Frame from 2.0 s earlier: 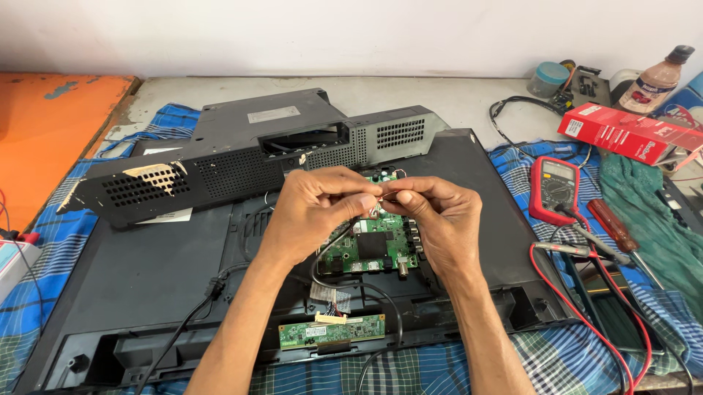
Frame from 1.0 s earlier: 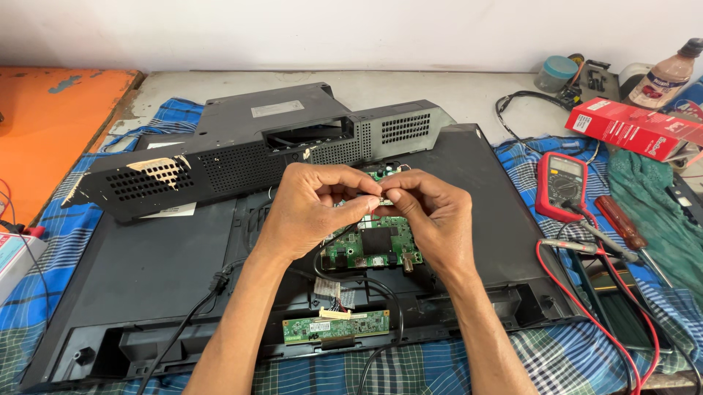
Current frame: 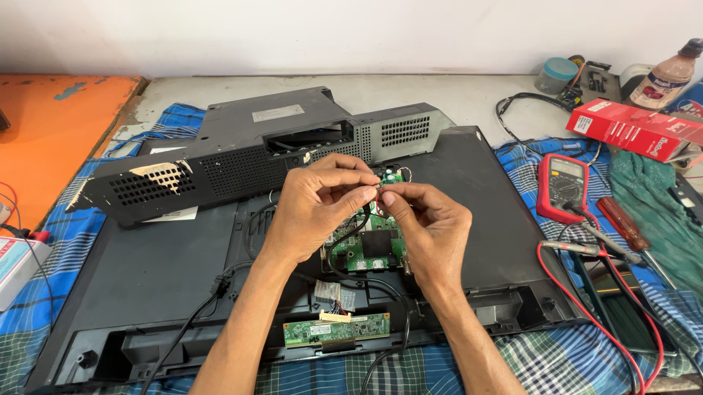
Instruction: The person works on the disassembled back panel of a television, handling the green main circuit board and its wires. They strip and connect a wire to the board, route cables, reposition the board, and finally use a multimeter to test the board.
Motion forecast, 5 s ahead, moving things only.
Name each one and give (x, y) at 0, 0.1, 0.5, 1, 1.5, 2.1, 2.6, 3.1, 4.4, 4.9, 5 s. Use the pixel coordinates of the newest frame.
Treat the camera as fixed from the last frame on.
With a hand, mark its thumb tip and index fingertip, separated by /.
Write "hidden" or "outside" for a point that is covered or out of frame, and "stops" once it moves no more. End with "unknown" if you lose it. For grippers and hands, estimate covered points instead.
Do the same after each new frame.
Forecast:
black power cord with stripped wire ends: (370, 280) (370, 280) (371, 278) (368, 284) (366, 286) (366, 295) stops
left hand: (373, 195)/(377, 182) (374, 197)/(378, 183) (373, 195)/(377, 183) (364, 184)/(376, 183) (385, 199)/(382, 194) (381, 199)/(380, 201) stops

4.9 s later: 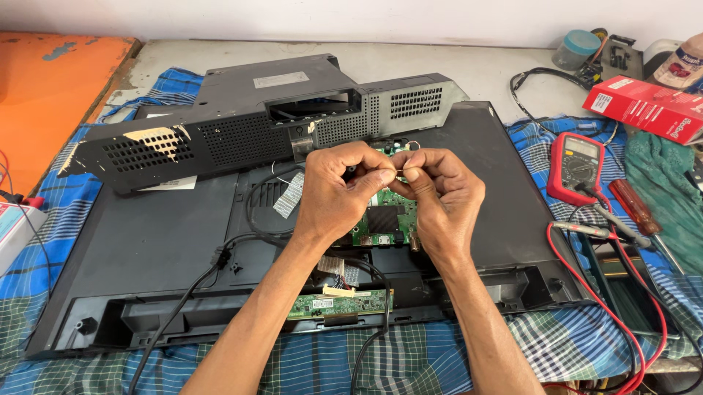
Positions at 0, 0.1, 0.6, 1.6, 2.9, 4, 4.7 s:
left hand: (391, 173)/(388, 176) (391, 172)/(389, 174) (365, 171)/(390, 138) (388, 167)/(388, 143) (382, 157)/(387, 155) (381, 158)/(389, 157) (377, 155)/(386, 152)
right hand: (409, 164)/(405, 163) (408, 163)/(405, 161) (421, 155)/(415, 151) (415, 156)/(407, 152) (389, 174)/(393, 161) (395, 170)/(399, 157) (394, 171)/(390, 158)

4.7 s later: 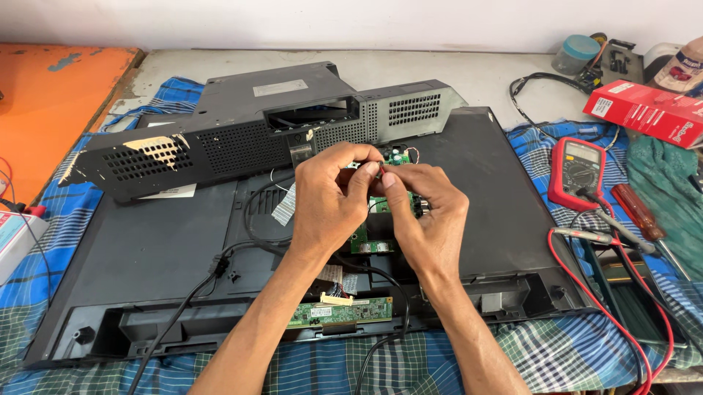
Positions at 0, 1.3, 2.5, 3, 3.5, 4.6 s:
left hand: (371, 163)/(380, 160) (383, 168)/(390, 164) (390, 174)/(397, 167) (378, 175)/(387, 164) (382, 174)/(390, 165) (381, 182)/(390, 171)
right hand: (388, 179)/(384, 166) (392, 183)/(387, 172) (397, 190)/(393, 184) (394, 183)/(399, 175) (395, 186)/(393, 177) (393, 188)/(402, 181)

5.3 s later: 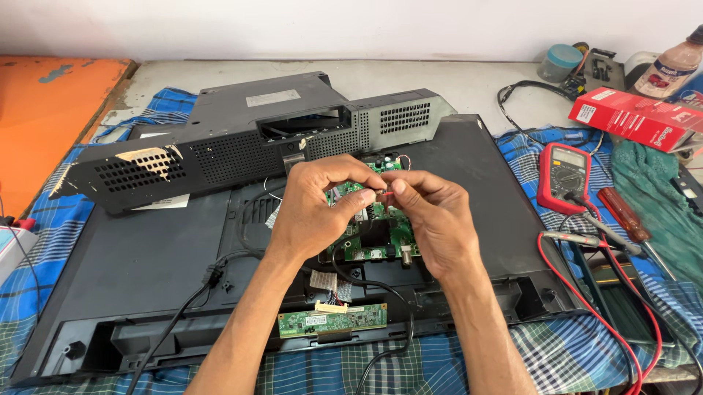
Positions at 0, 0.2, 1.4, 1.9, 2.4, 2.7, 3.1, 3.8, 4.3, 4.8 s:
left hand: (371, 195)/(379, 186) (369, 191)/(376, 183) (378, 182)/(384, 165) (378, 180)/(381, 168) (376, 178)/(383, 168) (378, 181)/(383, 169) (376, 179)/(380, 170) (376, 178)/(380, 174) (394, 255)/(387, 224) (362, 200)/(368, 188)
right hand: (399, 183)/(387, 175) (402, 183)/(401, 165) (402, 182)/(407, 171) (397, 185)/(402, 174) (400, 184)/(404, 174) (398, 185)/(403, 175) (394, 186)/(398, 177) (387, 189)/(390, 178) (403, 180)/(404, 173) (403, 183)/(406, 176)

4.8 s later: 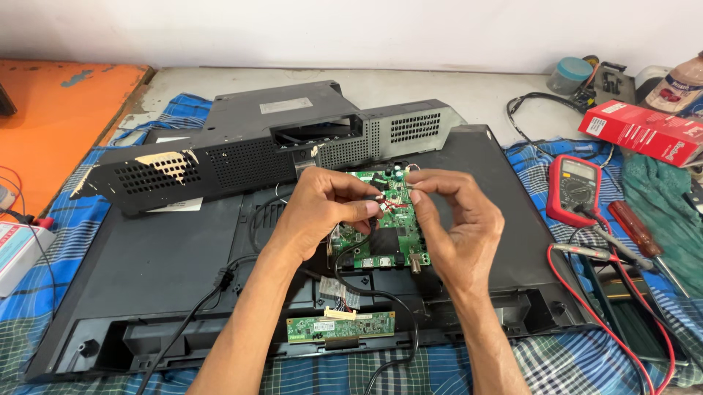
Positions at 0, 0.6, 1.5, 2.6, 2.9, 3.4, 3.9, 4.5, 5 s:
left hand: (376, 208)/(381, 197) (374, 205)/(379, 191) (374, 209)/(379, 193) (378, 216)/(382, 201) (379, 216)/(384, 203) (381, 218)/(386, 204) (384, 203)/(389, 190) (398, 200)/(395, 191) (395, 200)/(396, 189)
right hand: (418, 193)/(421, 186) (406, 202)/(409, 194) (401, 205)/(403, 198) (396, 210)/(395, 204) (396, 212)/(394, 206) (408, 206)/(407, 200) (412, 200)/(411, 194) stops

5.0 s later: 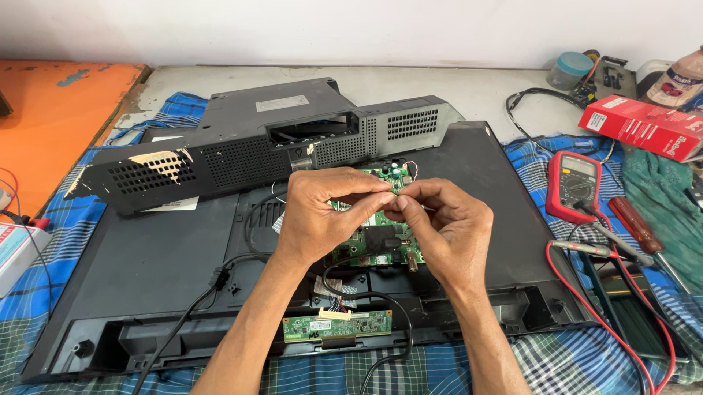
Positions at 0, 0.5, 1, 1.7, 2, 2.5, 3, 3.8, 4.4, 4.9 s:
left hand: (387, 197)/(388, 186) (387, 199)/(388, 191) (382, 198)/(384, 188) (389, 215)/(383, 201) (394, 245)/(395, 230) (374, 204)/(385, 192) (376, 204)/(385, 192) (374, 207)/(384, 192) (373, 207)/(382, 193) (373, 213)/(383, 201)
right hand: (403, 198)/(401, 191) (401, 200)/(397, 195) (399, 200)/(397, 194) (405, 195)/(404, 187) (410, 191)/(411, 182) (404, 199)/(404, 191) (407, 203)/(408, 196) (401, 206)/(401, 199) (397, 206)/(397, 202) (394, 209)/(392, 204)

